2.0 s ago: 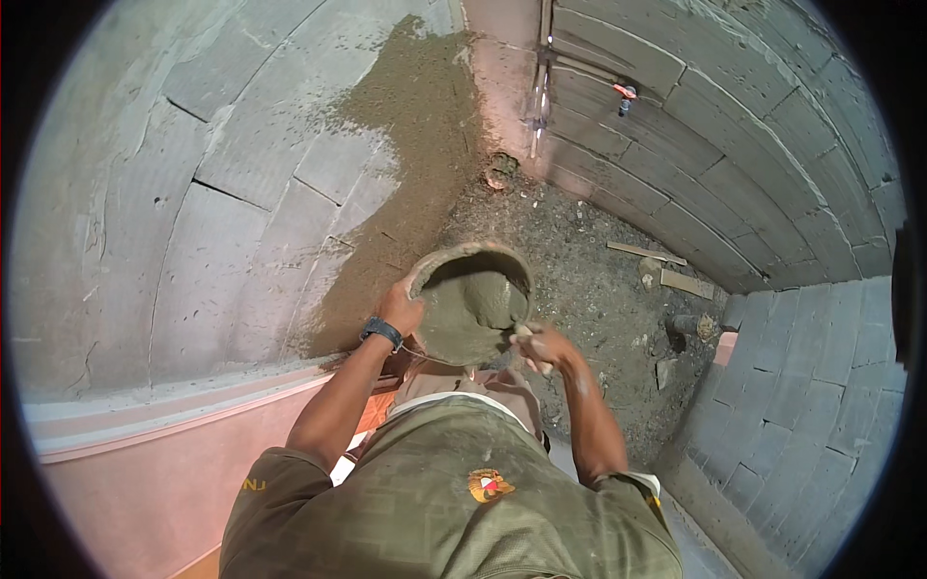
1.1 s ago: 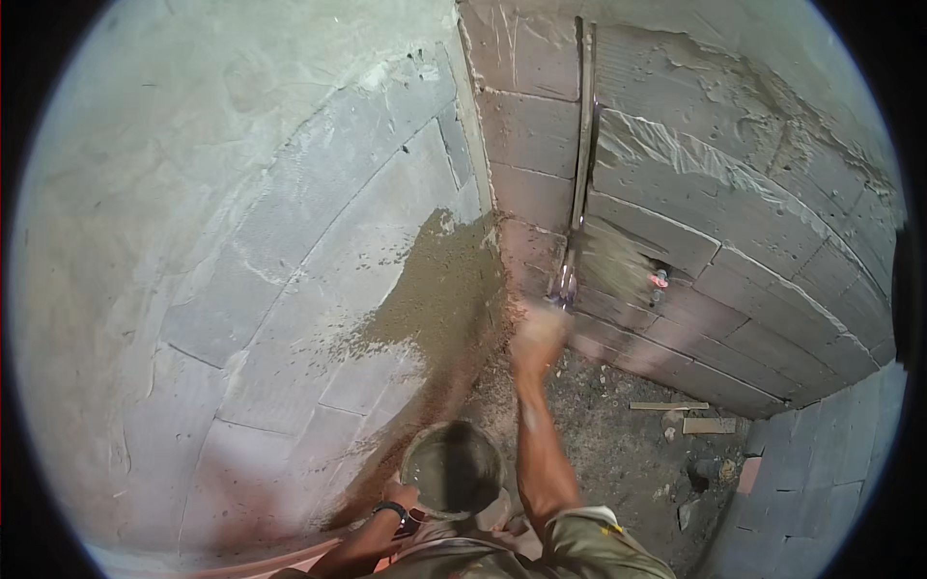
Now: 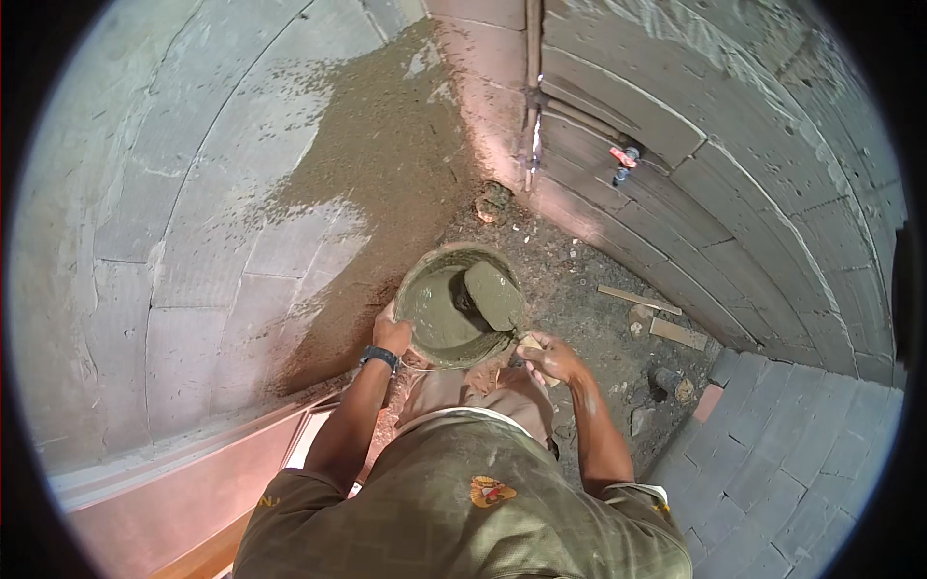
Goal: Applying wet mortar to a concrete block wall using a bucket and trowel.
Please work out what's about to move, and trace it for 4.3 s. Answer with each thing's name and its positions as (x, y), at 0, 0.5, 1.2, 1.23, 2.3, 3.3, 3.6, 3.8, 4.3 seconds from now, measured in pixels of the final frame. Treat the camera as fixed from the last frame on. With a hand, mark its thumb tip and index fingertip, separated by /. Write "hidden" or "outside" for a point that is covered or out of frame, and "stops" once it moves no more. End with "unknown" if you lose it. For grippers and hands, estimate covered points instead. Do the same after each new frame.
round mortar bucket: (456, 305) (437, 316) (401, 329) (406, 328) (447, 323) (432, 305) (471, 316) (480, 312) (442, 320)
wooden-handled trowel: (497, 301) (620, 226) (455, 312) (470, 309) (585, 272) (483, 299) (505, 311) (528, 310) (575, 269)
left hand: (409, 320)/(407, 296) (399, 349)/(392, 328) (367, 361)/(353, 352) (370, 360)/(356, 350) (409, 354)/(403, 338) (394, 333)/(378, 318) (420, 328)/(413, 301) (431, 325)/(425, 301) (400, 341)/(394, 334)
right hand: (520, 349)/(521, 351) (553, 291)/(573, 265) (488, 358)/(489, 341) (507, 359)/(509, 344) (576, 330)/(572, 310) (516, 352)/(520, 340) (529, 340)/(527, 339) (552, 357)/(547, 352) (542, 317)/(552, 301)

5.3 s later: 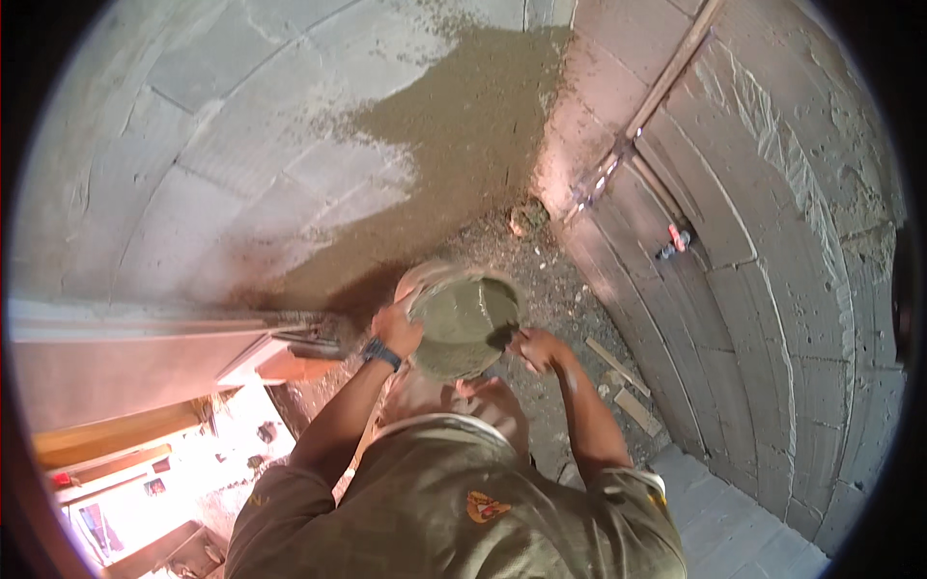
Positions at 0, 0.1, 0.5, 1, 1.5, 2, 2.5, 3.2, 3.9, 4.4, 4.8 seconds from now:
round mortar bucket: (461, 321) (471, 323) (458, 315) (365, 317) (357, 332) (450, 352) (443, 324) (349, 347) (445, 346) (445, 317) (378, 332)
wooden-handled trowel: (498, 321) (494, 328) (518, 320) (677, 288) (407, 328) (481, 350) (498, 320) (283, 188) (465, 347) (576, 315) (750, 298)
left hand: (418, 321)/(418, 288) (428, 322)/(427, 290) (410, 329)/(408, 309) (331, 355)/(329, 341) (319, 353)/(307, 340) (395, 347)/(395, 314) (394, 338)/(391, 318) (313, 360)/(293, 350) (400, 342)/(400, 310) (394, 336)/(390, 317) (337, 349)/(331, 343)
right hand: (513, 354)/(515, 349) (511, 358)/(513, 355) (522, 376)/(516, 363) (584, 239)/(610, 250) (406, 371)/(421, 352) (495, 377)/(500, 374) (524, 388)/(499, 368) (326, 266)/(335, 239) (485, 375)/(487, 375) (568, 379)/(554, 352) (655, 229)/(678, 241)

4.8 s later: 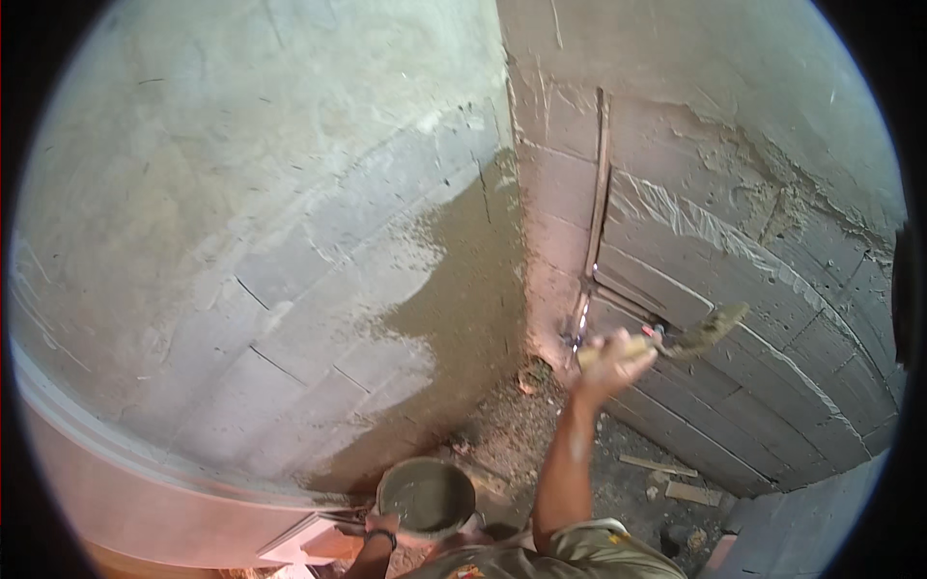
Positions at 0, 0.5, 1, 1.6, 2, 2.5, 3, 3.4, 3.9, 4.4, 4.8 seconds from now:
round mortar bucket: (426, 498) (422, 500) (506, 479) (454, 480) (397, 507) (427, 500) (499, 480) (476, 485) (415, 509) (431, 521) (509, 524)
wooden-handled trowel: (701, 336) (476, 476) (524, 479) (659, 386) (455, 210) (493, 480) (533, 480) (615, 414) (495, 182) (488, 502) (525, 516)
left hand: (390, 517)/(382, 514) (386, 517)/(365, 507) (466, 485)/(461, 459) (413, 496)/(411, 481) (358, 515)/(355, 502) (387, 510)/(377, 485) (451, 488)/(447, 464) (431, 501)/(427, 480) (372, 515)/(370, 501) (391, 531)/(382, 519) (467, 537)/(459, 510)
right hand: (616, 333)/(636, 332) (489, 518)/(492, 497) (544, 498)/(547, 502) (625, 446)/(626, 415) (453, 285)/(458, 284) (529, 517)/(524, 508) (562, 508)/(558, 510) (623, 469)/(604, 447) (481, 271)/(487, 277) (518, 541)/(515, 525) (542, 525)/(552, 530)

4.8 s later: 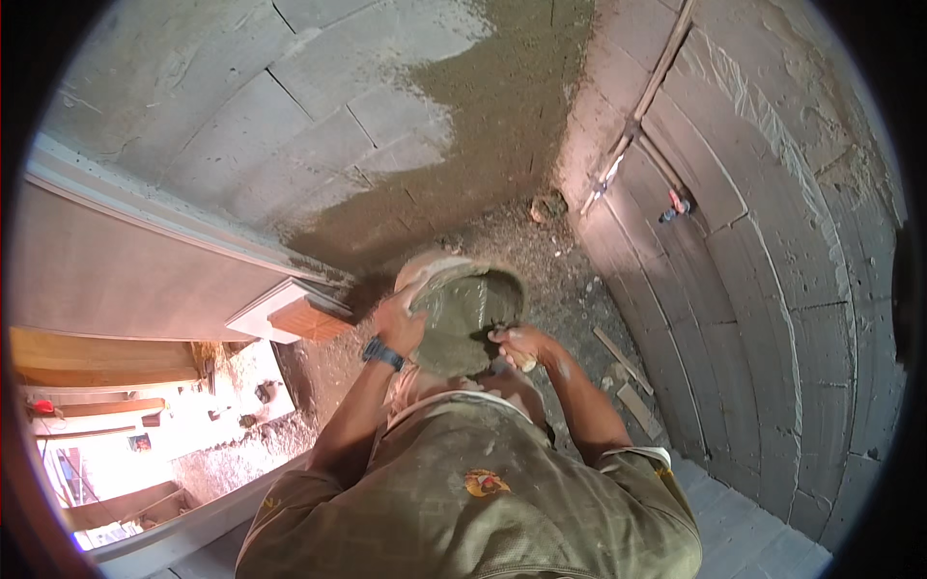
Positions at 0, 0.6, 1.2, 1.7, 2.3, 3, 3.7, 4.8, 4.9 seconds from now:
round mortar bucket: (461, 314) (419, 277) (330, 276) (339, 253) (405, 232) (351, 259) (281, 290) stops
wooden-handled trowel: (481, 320) (570, 246) (329, 14) (379, 288) (434, 242) outside (320, 322) (302, 254) (222, 77)
left hand: (414, 311)/(417, 278) (371, 276)/(375, 255) (300, 264)/(306, 246) (312, 238)/(322, 215) (363, 217)/(370, 194) (319, 243)/(328, 225) (267, 272)/(280, 257) (260, 280)/(268, 265) (258, 283)/(266, 269)
right hand: (494, 337)/(501, 348) (543, 317)/(538, 284) (313, 92)/(332, 76) (373, 329)/(379, 325) (406, 292)/(411, 280) (344, 78)/(350, 67) (312, 341)/(316, 343) (280, 174)/(303, 176) (215, 133)/(231, 113)

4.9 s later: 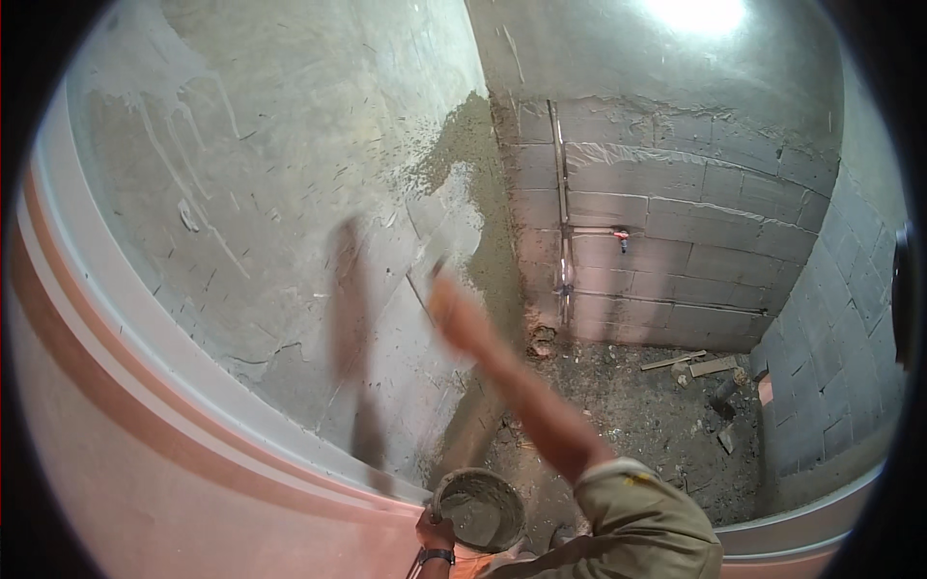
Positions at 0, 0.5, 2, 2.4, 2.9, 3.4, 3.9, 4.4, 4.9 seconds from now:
round mortar bucket: (479, 511) (501, 514) (488, 530) (512, 519) (540, 504) (507, 525) (481, 543) (515, 541) (523, 512)
wooden-handled trowel: (436, 249) (553, 506) (402, 364) (565, 505) (562, 503) (682, 402) (387, 435) (572, 524) (553, 509)
left hand: (443, 522)/(437, 508) (471, 511)/(469, 489) (456, 538)/(445, 522) (480, 518)/(474, 497) (500, 507)/(500, 485) (473, 529)/(460, 512) (446, 543)/(435, 528) (483, 542)/(481, 520) (477, 522)/(472, 500)
right hand: (446, 302)/(443, 287) (574, 535)/(578, 527) (428, 432)/(425, 410) (577, 543)/(585, 527) (579, 534)/(572, 538) (637, 470)/(649, 439) (427, 506)/(430, 475) (579, 552)/(585, 551) (574, 546)/(563, 545)

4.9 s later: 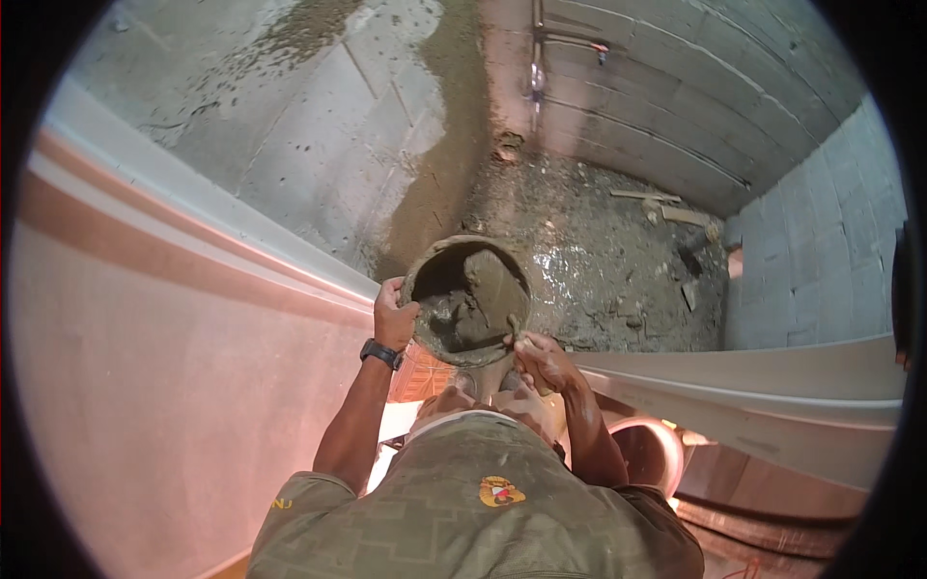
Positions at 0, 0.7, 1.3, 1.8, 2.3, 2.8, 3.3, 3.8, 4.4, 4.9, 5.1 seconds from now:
round mortar bucket: (466, 300) (408, 347) (423, 363) (466, 366) (456, 366) (423, 386) (429, 390) (447, 380) (403, 389) (394, 406) (413, 395)
wooden-handled trowel: (498, 297) (660, 143) (469, 353) (495, 369) (521, 302) (326, 171) (486, 367) (468, 379) (605, 222) (474, 306) (496, 359)
left hand: (416, 308)/(411, 282) (375, 351)/(366, 332) (387, 359)/(381, 337) (421, 366)/(422, 339) (405, 373)/(394, 352) (386, 395)/(371, 383) (391, 395)/(379, 373) (400, 384)/(402, 359) (367, 401)/(354, 388) (361, 422)/(349, 415) (375, 404)/(361, 393)
right hand: (520, 346)/(509, 344) (512, 147)/(570, 134) (491, 398)/(499, 383) (509, 393)/(503, 400) (553, 371)/(522, 350) (368, 251)/(373, 217) (511, 412)/(514, 389) (493, 410)/(492, 415) (523, 315)/(537, 266) (476, 356)/(483, 328) (511, 410)/(519, 387)

